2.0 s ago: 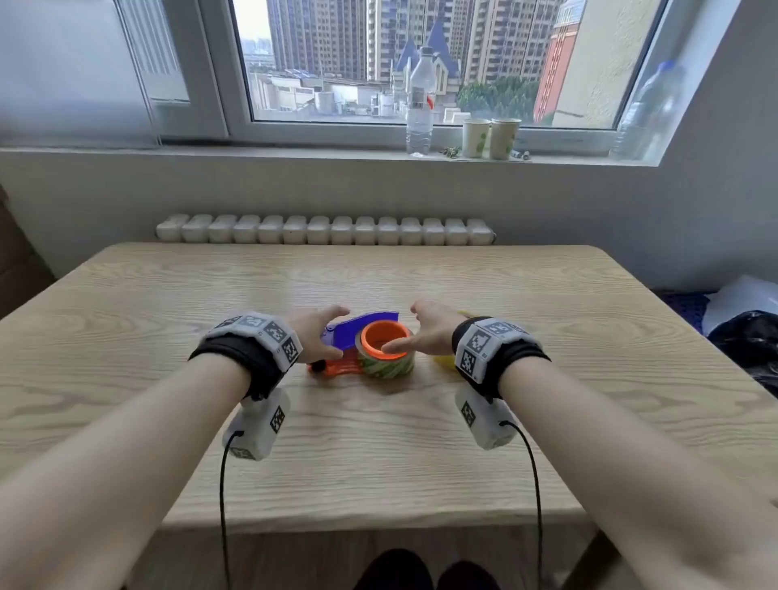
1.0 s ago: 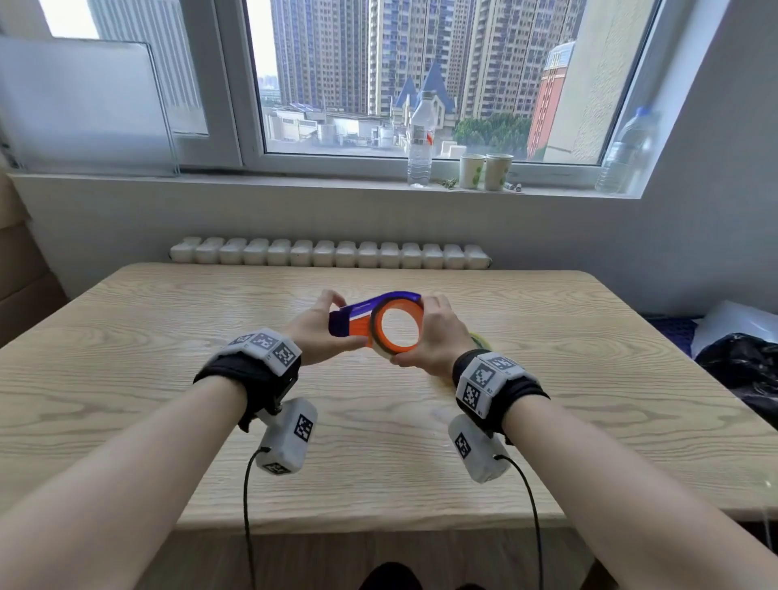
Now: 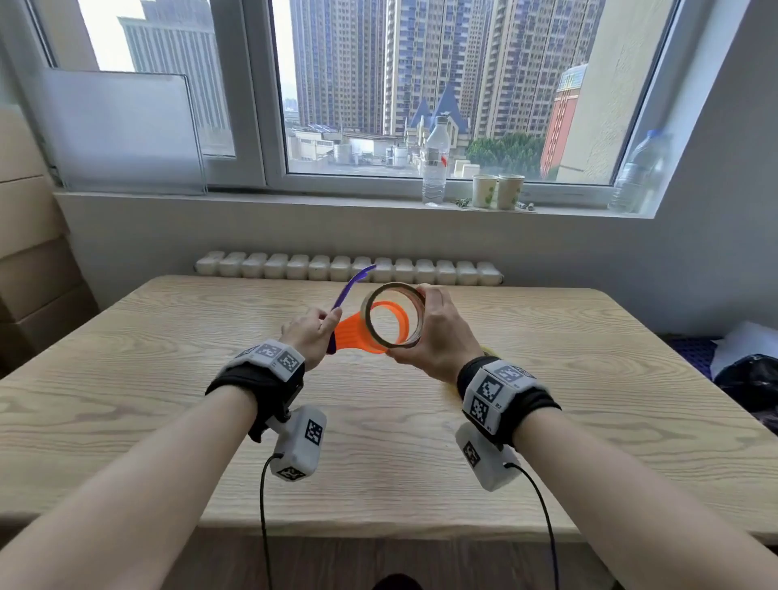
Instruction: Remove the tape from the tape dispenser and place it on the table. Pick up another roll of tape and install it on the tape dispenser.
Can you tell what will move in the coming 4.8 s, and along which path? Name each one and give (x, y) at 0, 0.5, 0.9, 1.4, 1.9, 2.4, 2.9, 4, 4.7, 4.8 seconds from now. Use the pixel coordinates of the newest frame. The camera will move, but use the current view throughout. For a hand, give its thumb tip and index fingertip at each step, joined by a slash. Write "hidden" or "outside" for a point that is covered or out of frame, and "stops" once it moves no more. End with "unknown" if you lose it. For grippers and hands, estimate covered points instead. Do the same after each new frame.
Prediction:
orange and blue tape dispenser: (367, 327) (338, 336) (360, 336) (401, 326) (413, 322) (399, 310) (394, 308) (410, 309) (411, 292) (411, 288)
green-printed clear tape roll: (394, 316) (403, 398) (399, 411) stops
yellow tape roll: (477, 365) (477, 365) (477, 365) (477, 365) (482, 354) (496, 280) (444, 310) (455, 314) (452, 319) (447, 318)
left hand: (338, 307)/(333, 326) (310, 312)/(297, 345) (331, 309)/(320, 343) (373, 299)/(368, 336) (387, 293)/(381, 326) (373, 279)/(366, 316) (369, 278)/(366, 292) (395, 291)/(405, 286) (353, 233)/(369, 271) (366, 250)/(382, 289)
right hand: (389, 350)/(416, 286) (397, 421)/(419, 384) (396, 434)/(416, 381) (456, 375)/(479, 331) (453, 379)/(481, 345) (450, 306)/(506, 258) (406, 341)/(447, 269) (425, 352)/(454, 266) (424, 329)/(427, 314) (423, 323)/(425, 312)

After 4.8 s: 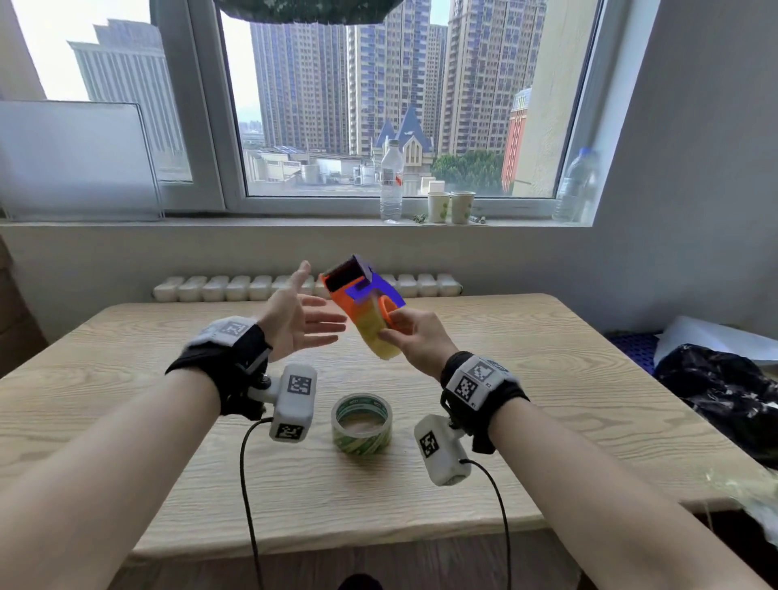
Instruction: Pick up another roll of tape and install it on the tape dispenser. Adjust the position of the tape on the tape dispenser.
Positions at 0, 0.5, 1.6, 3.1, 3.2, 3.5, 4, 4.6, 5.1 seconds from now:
yellow tape roll: (378, 326) (367, 333) (365, 335) (365, 341) (364, 341) (366, 338) (366, 340) stops
left hand: (316, 269)/(335, 304) (363, 305)/(377, 311) (369, 313)/(383, 317) (370, 323)/(381, 321) (365, 321)/(379, 319) (371, 343)/(380, 321) (372, 350)/(381, 321) (358, 316)/(377, 322) (369, 328)/(382, 329)
right hand: (376, 334)/(379, 324) (371, 329)/(363, 322) (371, 317)/(363, 320) (368, 310)/(361, 324) (369, 315)/(361, 324) (377, 322)/(364, 327) (377, 317)/(366, 329) (372, 338)/(361, 326) (367, 324)/(364, 329)

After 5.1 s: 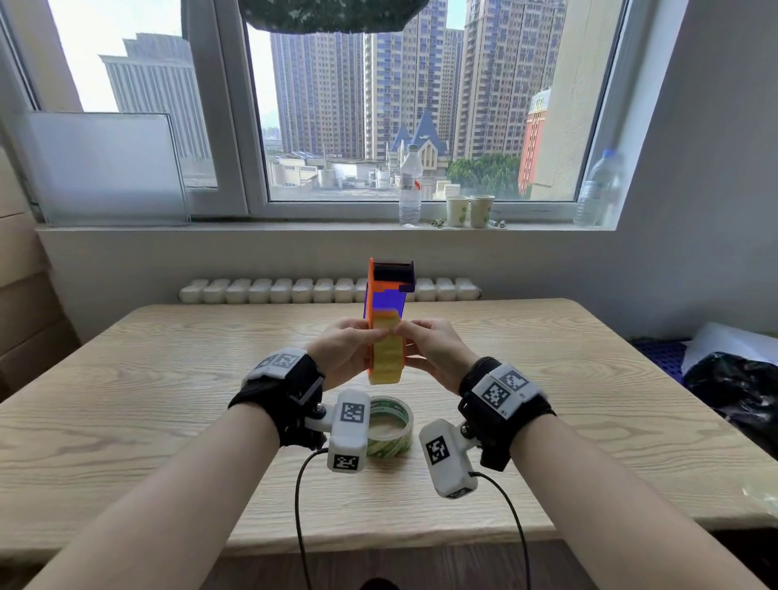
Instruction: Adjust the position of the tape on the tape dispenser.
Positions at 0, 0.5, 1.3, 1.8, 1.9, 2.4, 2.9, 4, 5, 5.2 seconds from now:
orange and blue tape dispenser: (388, 311) (381, 312) (380, 310) (371, 310) (372, 310) (374, 303) (372, 310) (381, 307) stops
left hand: (392, 331)/(404, 332) (375, 314)/(396, 321) (389, 335)/(403, 325) (390, 344)/(400, 324) (387, 346)/(397, 323) (383, 335)/(395, 321) (368, 309)/(391, 314) (391, 344)/(399, 321) (397, 336)/(405, 318) (389, 335)/(400, 317)
right hand: (389, 327)/(386, 332) (387, 348)/(384, 331) (384, 334)/(385, 325) (381, 324)/(386, 303) (381, 325)/(386, 300) (388, 322)/(376, 313) (388, 324)/(375, 311) (387, 326)/(383, 310) (387, 325)/(375, 312) (388, 328)/(375, 310)

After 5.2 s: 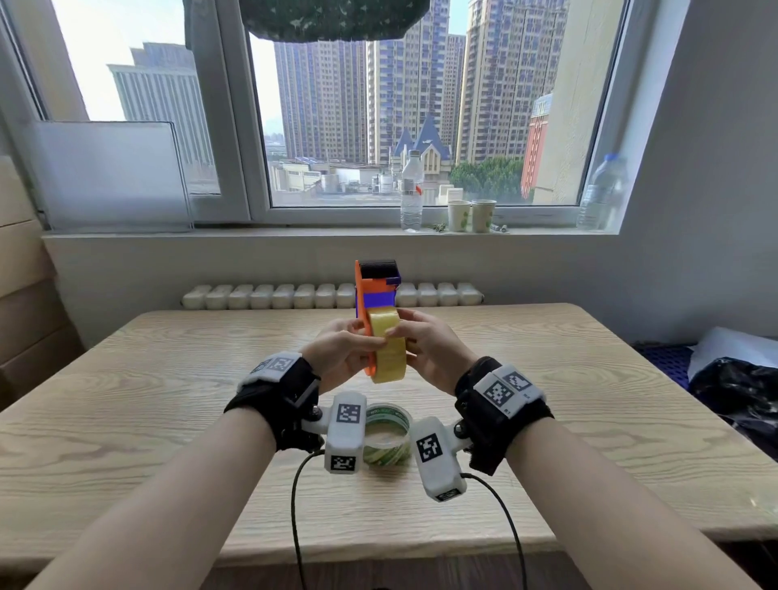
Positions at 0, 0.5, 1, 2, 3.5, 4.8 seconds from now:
left hand: (389, 342)/(400, 323) (384, 333)/(399, 321) (393, 340)/(405, 326) (404, 344)/(410, 325) (395, 351)/(412, 321) (369, 300)/(392, 311)
right hand: (388, 335)/(375, 316) (399, 323)/(379, 318) (391, 318)/(381, 317) (390, 321)/(381, 315) (398, 324)/(385, 314) (384, 327)/(380, 301)

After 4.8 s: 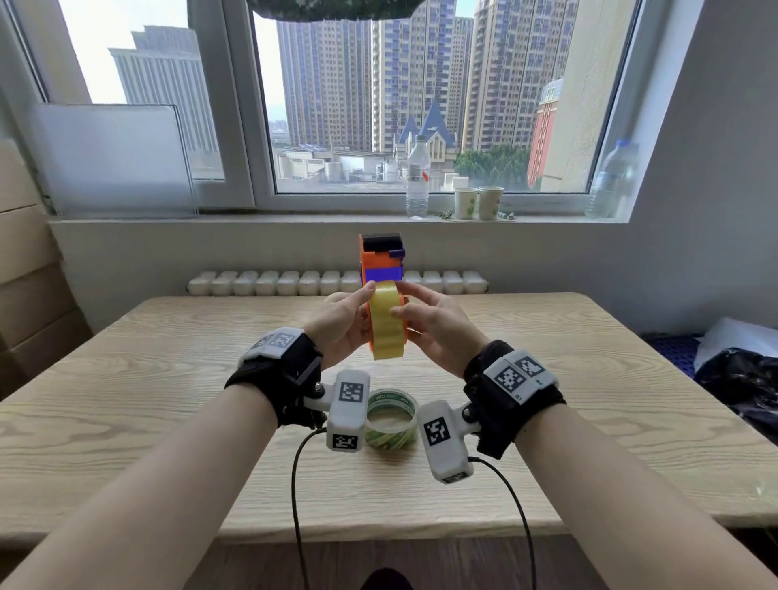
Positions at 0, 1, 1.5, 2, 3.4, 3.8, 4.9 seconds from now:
left hand: (375, 285)/(399, 296) (391, 301)/(405, 295) (387, 299)/(401, 294) (391, 300)/(405, 296) (391, 305)/(407, 296) (397, 325)/(407, 302) (401, 325)/(411, 305)
right hand: (391, 312)/(387, 286) (400, 296)/(391, 281) (400, 305)/(379, 283) (398, 295)/(385, 284) (405, 289)/(391, 287) (399, 299)/(399, 294) (397, 312)/(393, 296)

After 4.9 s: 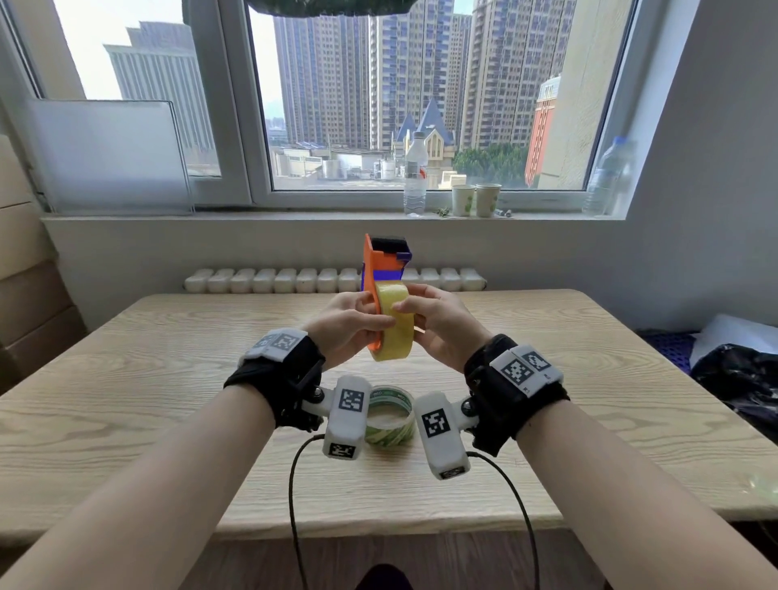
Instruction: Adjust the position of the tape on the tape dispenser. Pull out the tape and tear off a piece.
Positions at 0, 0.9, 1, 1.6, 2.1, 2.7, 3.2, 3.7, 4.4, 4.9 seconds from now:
orange and blue tape dispenser: (385, 288) (389, 284) (388, 285) (394, 293) (399, 297) (400, 301) (393, 303) stops
yellow tape roll: (395, 321) (395, 318) (393, 319) (396, 329) (399, 336) (398, 340) (393, 341) (387, 338) (394, 336) (394, 336)
left hand: (397, 321)/(408, 301) (398, 320)/(409, 296) (398, 318)/(410, 298) (401, 323)/(412, 308) (403, 334)/(413, 317) (404, 338)/(414, 321) (403, 334)/(402, 328) (398, 337)/(400, 325) (404, 332)/(407, 323) (406, 330)/(408, 328)
right hand: (393, 308)/(390, 292) (400, 293)/(390, 285) (399, 291)/(393, 281) (392, 290)/(394, 292) (391, 290)/(393, 298) (395, 303)/(397, 303) (399, 303)/(393, 301) (398, 303)/(395, 306) (403, 290)/(403, 296) (415, 325)/(419, 321)

